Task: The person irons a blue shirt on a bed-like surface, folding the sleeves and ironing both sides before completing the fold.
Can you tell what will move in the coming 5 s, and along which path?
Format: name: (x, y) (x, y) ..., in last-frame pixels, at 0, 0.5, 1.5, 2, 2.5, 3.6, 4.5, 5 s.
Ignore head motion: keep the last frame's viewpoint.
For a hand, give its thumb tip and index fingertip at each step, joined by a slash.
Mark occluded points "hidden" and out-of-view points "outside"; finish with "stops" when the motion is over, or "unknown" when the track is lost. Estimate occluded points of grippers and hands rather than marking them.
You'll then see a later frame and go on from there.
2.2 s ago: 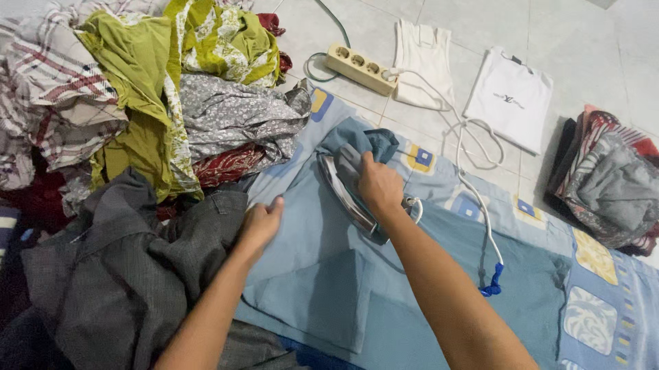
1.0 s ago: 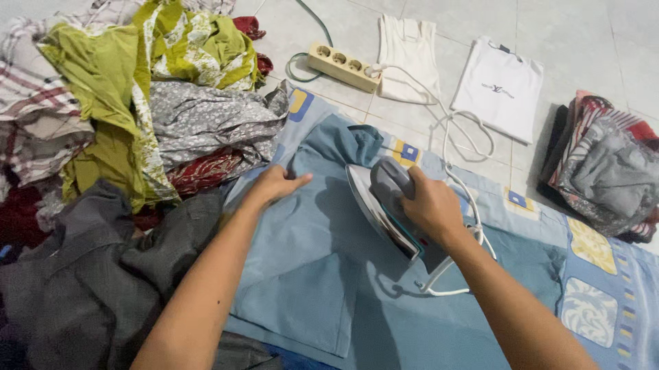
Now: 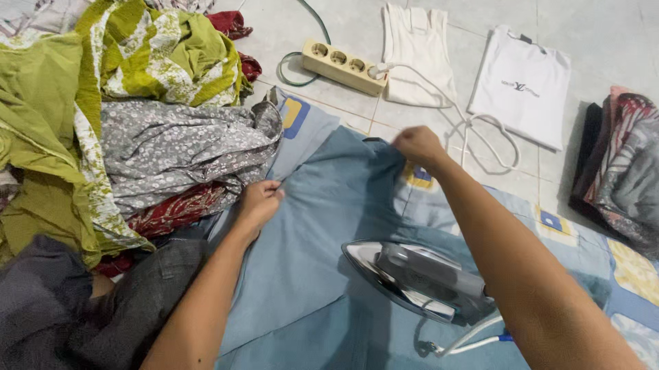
gray electric iron: (420, 280) (420, 280) (420, 280) (420, 280) (420, 280) (327, 229) (338, 284) (330, 248)
blue T-shirt: (366, 293) (366, 299) (372, 304) (369, 294) (373, 307) (387, 306) (389, 311) (391, 309)
left hand: (283, 191)/(281, 184) (298, 189)/(289, 183) (301, 173)/(292, 174) (305, 161)/(291, 166) (278, 242)/(256, 217) (254, 240)/(242, 231) (240, 260)/(249, 241) (240, 254)/(247, 242)
right hand: (399, 143)/(396, 147) (363, 116)/(373, 126) (393, 156)/(400, 159) (361, 118)/(369, 116) (408, 193)/(400, 175) (333, 213)/(338, 203) (341, 270)/(332, 254) (335, 242)/(334, 232)

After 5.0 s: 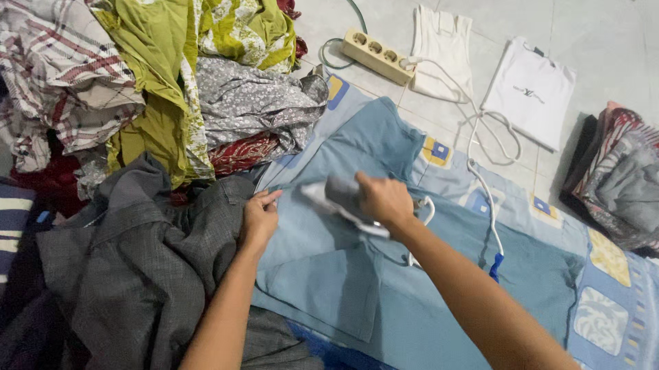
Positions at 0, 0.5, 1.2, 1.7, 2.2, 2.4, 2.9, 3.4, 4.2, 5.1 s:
gray electric iron: (352, 206) (371, 198) (354, 179) (471, 298) (474, 259) (472, 244) (460, 221) (580, 254) (482, 307) (535, 267)
blue T-shirt: (396, 267) (402, 272) (391, 266) (407, 264) (378, 258) (378, 256) (376, 256) (388, 261) stops
left hand: (275, 202)/(282, 194) (299, 179)/(288, 175) (277, 177)/(268, 181) (290, 172)/(283, 165) (380, 162)/(379, 159) (379, 162)/(377, 161) (387, 160)/(379, 157) (427, 231)/(427, 209) (369, 270)/(364, 239) (445, 236)/(450, 210)
right hand: (360, 197)/(360, 188) (382, 179)/(385, 166) (362, 163)/(362, 154) (491, 297)/(488, 281) (500, 254)/(498, 241) (496, 238)/(496, 222) (480, 205)/(482, 200) (599, 245)/(609, 244) (504, 308)/(513, 301) (563, 260)/(567, 256)

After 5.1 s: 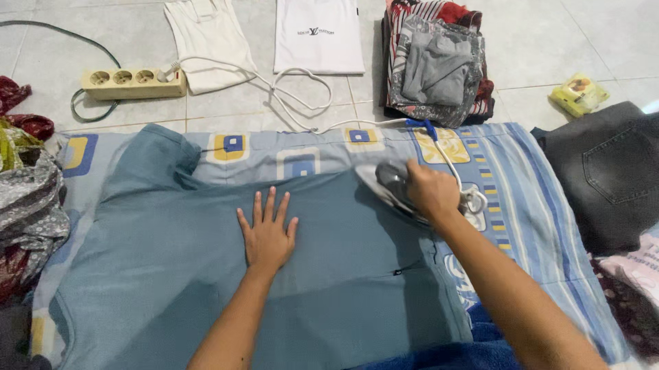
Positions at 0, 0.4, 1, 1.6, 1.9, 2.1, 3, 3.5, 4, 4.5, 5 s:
gray electric iron: (404, 192) (399, 219) (466, 189) (496, 186) stops
blue T-shirt: (257, 272) (257, 272) (257, 272) (271, 267) (268, 295) (284, 299) (286, 305) (281, 303) (282, 298) (280, 258) (280, 258)
left hand: (294, 219)/(285, 192) (296, 219)/(288, 192) (222, 204)/(208, 178) (145, 196)/(122, 188) (95, 251)/(92, 245) (128, 315)/(127, 304) (121, 348)/(140, 334) (109, 263)/(74, 260) (99, 242)/(83, 243) (251, 244)/(240, 205) (276, 253)/(285, 222)
right hand: (409, 178)/(410, 172) (402, 215)/(403, 208) (478, 176)/(485, 168) (395, 175)/(389, 163) (439, 208)/(436, 208) (447, 247)/(442, 244) (405, 265)/(395, 256) (430, 222)/(457, 226) (445, 216)/(460, 206) (410, 274)/(408, 239) (456, 202)/(456, 173)

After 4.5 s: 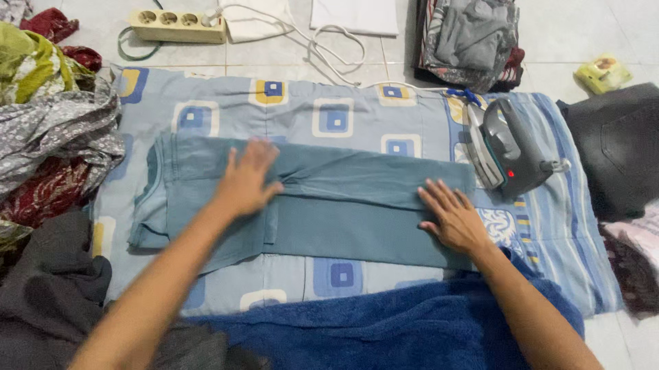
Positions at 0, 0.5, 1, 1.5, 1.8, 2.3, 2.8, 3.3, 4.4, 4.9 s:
gray electric iron: (507, 150) (507, 150) (473, 143) (266, 163) (260, 170) (262, 157) (226, 168) (219, 166) (355, 179) (394, 191)
left hand: (278, 189)/(271, 151) (300, 201)/(310, 172) (204, 178)/(191, 165) (162, 159)/(176, 131) (171, 149)/(186, 138) (157, 133)/(162, 131) (189, 192)/(179, 194) (189, 200)/(185, 200) (269, 178)/(261, 152) (277, 179)/(266, 153)
right hand: (423, 225)/(424, 192) (473, 158)/(477, 126) (486, 134)/(500, 125) (270, 149)/(269, 137) (260, 160)/(259, 144) (264, 142)/(263, 133) (227, 153)/(222, 143) (217, 151)/(212, 143) (366, 164)/(366, 158) (405, 176)/(400, 164)

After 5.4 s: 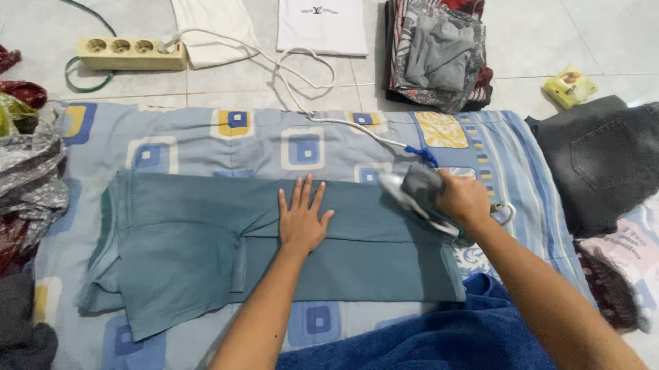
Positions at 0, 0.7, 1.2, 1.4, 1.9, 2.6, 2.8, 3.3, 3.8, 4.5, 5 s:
gray electric iron: (427, 201) (418, 202) (353, 232) (282, 241) (192, 261) (176, 271) (180, 295) (283, 265) (360, 234) (228, 226) (211, 244)
blue T-shirt: (273, 242) (273, 242) (289, 238) (278, 241) (271, 257) (271, 260) (273, 263) (270, 250) (273, 240) (284, 242) (290, 236)
left hand: (331, 212)/(322, 182) (312, 237)/(303, 211) (172, 294)/(151, 300) (169, 298)/(169, 307) (167, 308)/(171, 314) (170, 312)/(173, 316) (124, 332)/(139, 324) (161, 296)/(158, 301) (240, 181)/(231, 180) (148, 188)/(146, 181) (148, 201)/(143, 194)
right hand: (442, 189)/(440, 174) (432, 186)/(433, 170) (357, 218)/(365, 197) (276, 229)/(294, 203) (190, 237)/(195, 225) (169, 251)/(174, 234) (174, 276)/(170, 253) (281, 253)/(287, 231) (365, 217)/(376, 201) (230, 211)/(240, 189) (212, 226)/(214, 215)

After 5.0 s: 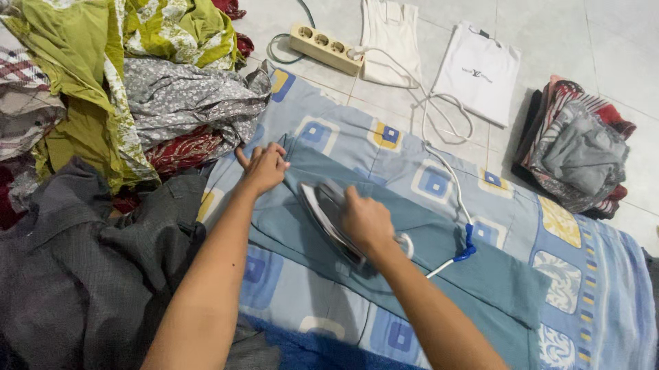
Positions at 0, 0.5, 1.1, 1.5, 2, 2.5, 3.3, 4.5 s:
gray electric iron: (340, 222) (400, 260) (471, 252) (514, 269) (605, 228) (523, 264) (553, 276) (581, 297)
blue T-shirt: (386, 245) (375, 243) (375, 243) (375, 243) (375, 243) (375, 243) (375, 243) (332, 206)
left hand: (286, 165)/(283, 158) (301, 175)/(299, 155) (398, 229)/(396, 200) (393, 232)/(391, 205) (385, 232)/(385, 203) (418, 255)/(418, 225) (526, 338)/(505, 287) (273, 207)/(278, 180)
right hand: (347, 208)/(352, 200) (407, 243)/(418, 235) (482, 246)/(483, 234) (526, 259)/(538, 256) (593, 226)/(597, 226) (535, 264)/(548, 253) (572, 264)/(572, 263) (391, 252)/(389, 249)

